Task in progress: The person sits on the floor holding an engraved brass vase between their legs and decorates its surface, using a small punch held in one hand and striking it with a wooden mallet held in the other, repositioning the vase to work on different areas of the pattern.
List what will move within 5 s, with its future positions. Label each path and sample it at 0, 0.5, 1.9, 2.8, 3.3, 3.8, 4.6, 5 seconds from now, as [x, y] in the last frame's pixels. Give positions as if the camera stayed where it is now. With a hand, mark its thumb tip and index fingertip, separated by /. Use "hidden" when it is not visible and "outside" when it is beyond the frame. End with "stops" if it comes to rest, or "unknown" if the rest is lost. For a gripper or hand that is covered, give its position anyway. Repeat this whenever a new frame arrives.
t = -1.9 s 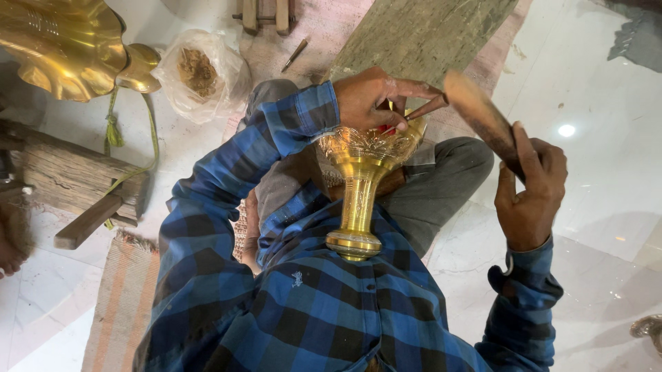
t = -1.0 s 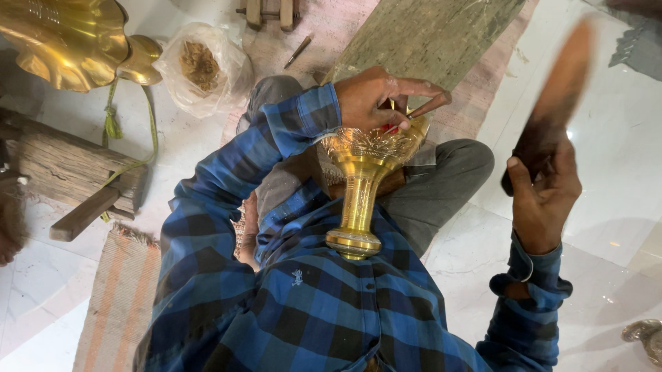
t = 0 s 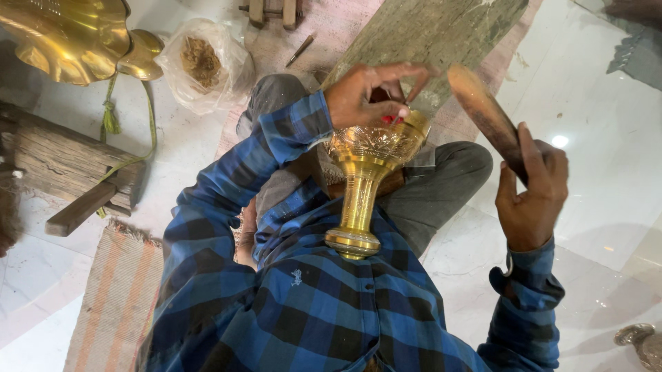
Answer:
small metal punch: [417, 89] [414, 95] [412, 94] [409, 93] [407, 91] [402, 93] [397, 93] [397, 90]
flat wooden mallet: [490, 120] [471, 124] [520, 58] [501, 59] [521, 57] [506, 57] [504, 51] [466, 73]
left hand: [414, 113]/[437, 60] [405, 121]/[425, 68] [402, 121]/[419, 70] [399, 121]/[413, 68] [398, 119]/[410, 68] [395, 120]/[405, 69] [393, 121]/[396, 69] [392, 118]/[396, 67]
right hand: [509, 166]/[520, 133] [495, 162]/[490, 128] [519, 125]/[532, 78] [512, 118]/[532, 65] [526, 115]/[551, 60] [521, 116]/[531, 65] [524, 109]/[519, 58] [521, 109]/[513, 64]

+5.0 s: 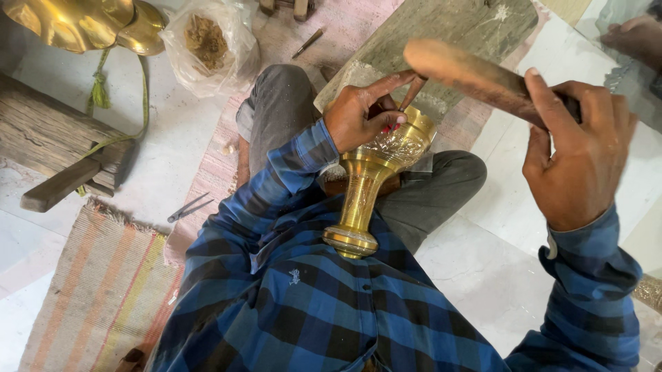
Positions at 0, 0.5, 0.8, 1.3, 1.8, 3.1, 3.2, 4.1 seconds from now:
small metal punch: [412, 93] [406, 92] [385, 88] [396, 94] [396, 95] [389, 99] stops
flat wooden mallet: [486, 83] [485, 86] [465, 108] [481, 73] [474, 73] [462, 74] [470, 45] [459, 79]
left hand: [403, 121]/[414, 70] [399, 118]/[406, 70] [389, 115]/[377, 61] [396, 117]/[393, 70] [396, 120]/[391, 75] [393, 124]/[382, 81] stops
right hand: [535, 124]/[536, 79] [541, 130]/[536, 91] [512, 139]/[497, 107] [541, 113]/[530, 77] [551, 101]/[525, 66] [542, 95]/[513, 63] [534, 100]/[517, 51] [542, 100]/[510, 72]

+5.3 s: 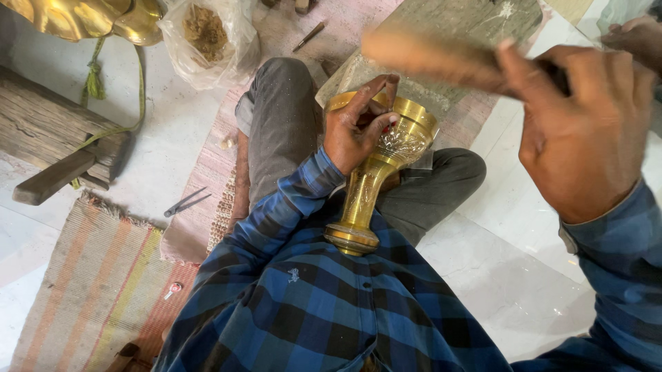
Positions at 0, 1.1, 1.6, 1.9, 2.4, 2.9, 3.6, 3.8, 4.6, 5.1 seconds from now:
small metal punch: [391, 96] [391, 95] [367, 78] [426, 97] [451, 122] [453, 120] [449, 111] [447, 110] [441, 105] [438, 101]
flat wooden mallet: [458, 64] [465, 73] [489, 78] [461, 143] [488, 157] [511, 142] [487, 145] [503, 139] [573, 113] [587, 104]
left hand: [394, 119]/[386, 76] [393, 118]/[385, 77] [379, 101]/[354, 57] [419, 123]/[434, 81] [432, 144]/[467, 111] [427, 135]/[460, 110] [429, 131]/[460, 95] [426, 130]/[459, 97] [419, 120]/[448, 88] [416, 118]/[441, 83]
right hand: [538, 101]/[514, 66] [543, 103]/[509, 62] [533, 133]/[547, 85] [464, 181]/[482, 148] [487, 195]/[515, 165] [520, 186]/[544, 156] [498, 191]/[510, 156] [507, 185]/[531, 153] [536, 168]/[581, 130] [538, 163]/[571, 129]

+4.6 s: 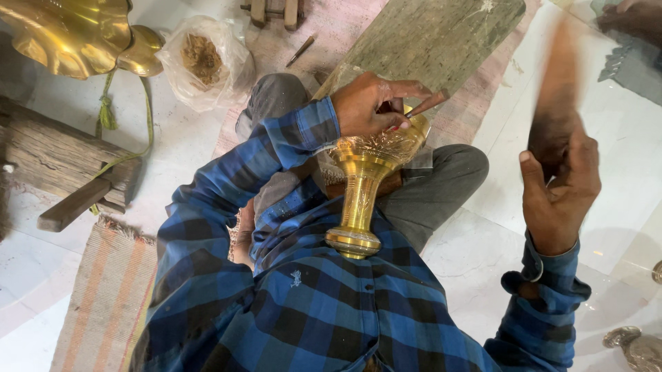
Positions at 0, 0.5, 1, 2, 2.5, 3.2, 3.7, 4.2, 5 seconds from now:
small metal punch: [426, 104] [423, 101] [401, 98] [395, 94] [372, 85] [370, 94] [372, 92] stops
flat wooden mallet: [555, 100] [567, 90] [495, 99] [478, 80] [475, 107] [456, 126] [478, 31] [456, 48] [453, 59]
left hand: [406, 121]/[431, 87] [403, 120]/[424, 83] [394, 120]/[404, 80] [389, 121]/[395, 81] [380, 98]/[379, 82] [378, 118]/[368, 76] [381, 116]/[368, 73] [380, 114]/[368, 70] [380, 112]/[370, 67]
right hand: [527, 158]/[565, 116] [528, 153]/[553, 116] [515, 147]/[529, 106] [535, 120]/[527, 75] [534, 141]/[524, 105] [497, 156]/[488, 129] [518, 80]/[516, 20] [519, 73]/[501, 27] [523, 74]/[502, 21]

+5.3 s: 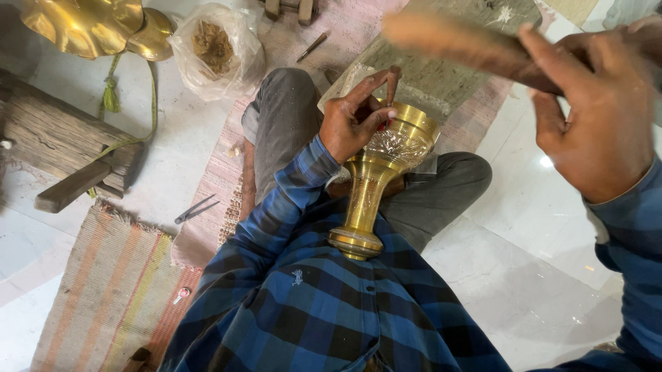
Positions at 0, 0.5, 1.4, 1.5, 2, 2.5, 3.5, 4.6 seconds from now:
small metal punch: [392, 87] [393, 90] [292, 111] [299, 123] [334, 173] [351, 182] [330, 157] [342, 166]
flat wooden mallet: [478, 51] [539, 51] [431, 186] [433, 192] [398, 225] [387, 242] [365, 236] [386, 236]
left hand: [392, 114]/[387, 68] [392, 113]/[389, 68] [311, 121]/[294, 99] [316, 137]/[306, 120] [345, 190]/[339, 171] [360, 197]/[353, 178] [344, 176]/[340, 157] [356, 185]/[349, 165]
right hand: [522, 89]/[522, 31] [527, 98]/[539, 32] [414, 197]/[419, 183] [409, 197]/[413, 190] [377, 249]/[379, 227] [363, 265]/[378, 230] [356, 251]/[375, 222] [362, 254]/[379, 229]

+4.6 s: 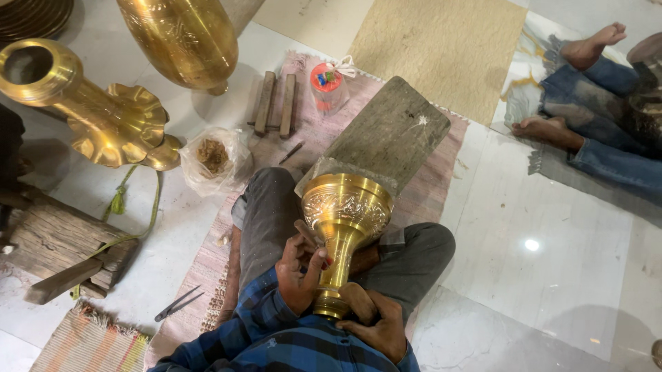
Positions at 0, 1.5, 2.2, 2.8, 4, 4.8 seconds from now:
small metal punch: [308, 236] [350, 198] [402, 218] stops
flat wooden mallet: [359, 304] [437, 264] [407, 257] [471, 257] [470, 259] [434, 254]
left hand: [322, 250]/[315, 235] [360, 209]/[365, 187] [380, 220]/[407, 214] stops
right hand: [337, 325]/[352, 298] [419, 280]/[440, 259] [404, 290]/[422, 261] [446, 279]/[474, 261] [433, 280]/[468, 262] [427, 287]/[446, 259]

